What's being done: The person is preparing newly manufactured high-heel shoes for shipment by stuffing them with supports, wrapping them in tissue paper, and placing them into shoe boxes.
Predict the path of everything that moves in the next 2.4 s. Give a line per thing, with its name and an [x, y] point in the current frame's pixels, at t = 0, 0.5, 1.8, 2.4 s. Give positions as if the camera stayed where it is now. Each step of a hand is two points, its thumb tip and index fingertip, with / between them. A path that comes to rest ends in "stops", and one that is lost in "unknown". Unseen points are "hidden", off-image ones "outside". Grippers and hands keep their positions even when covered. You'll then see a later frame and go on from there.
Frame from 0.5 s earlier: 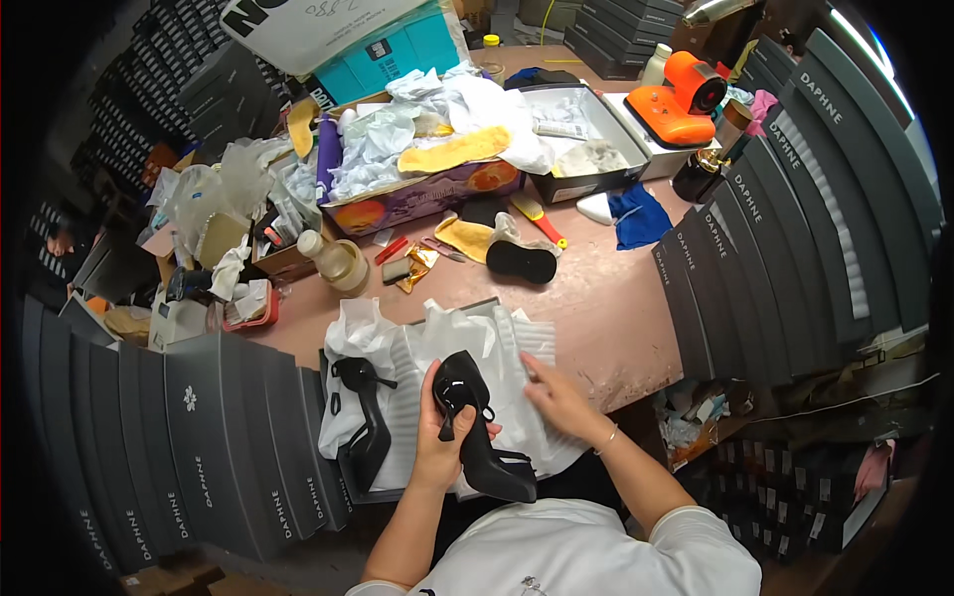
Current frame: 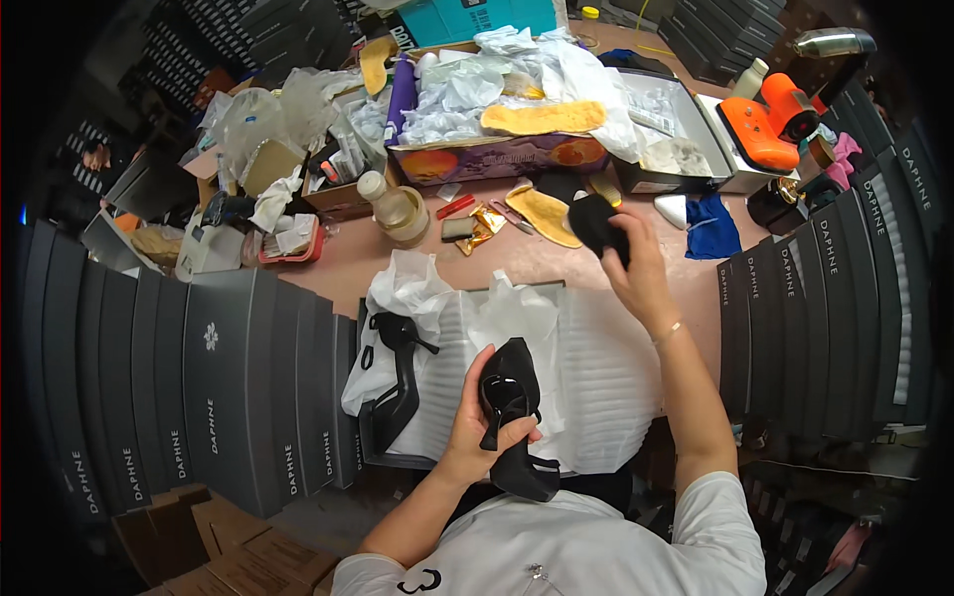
black high-heel shoe: [513, 410] [478, 477] [483, 493] [487, 487]
black oval shoe brush: [598, 228] [552, 421] [512, 487] [544, 419]
left hand: [534, 424]/[493, 349] [500, 485]/[453, 420] [516, 500]/[465, 433] [511, 502]/[467, 431]
right hand: [612, 250]/[615, 218] [567, 441]/[541, 423] [531, 516]/[490, 516] [568, 439]/[534, 430]

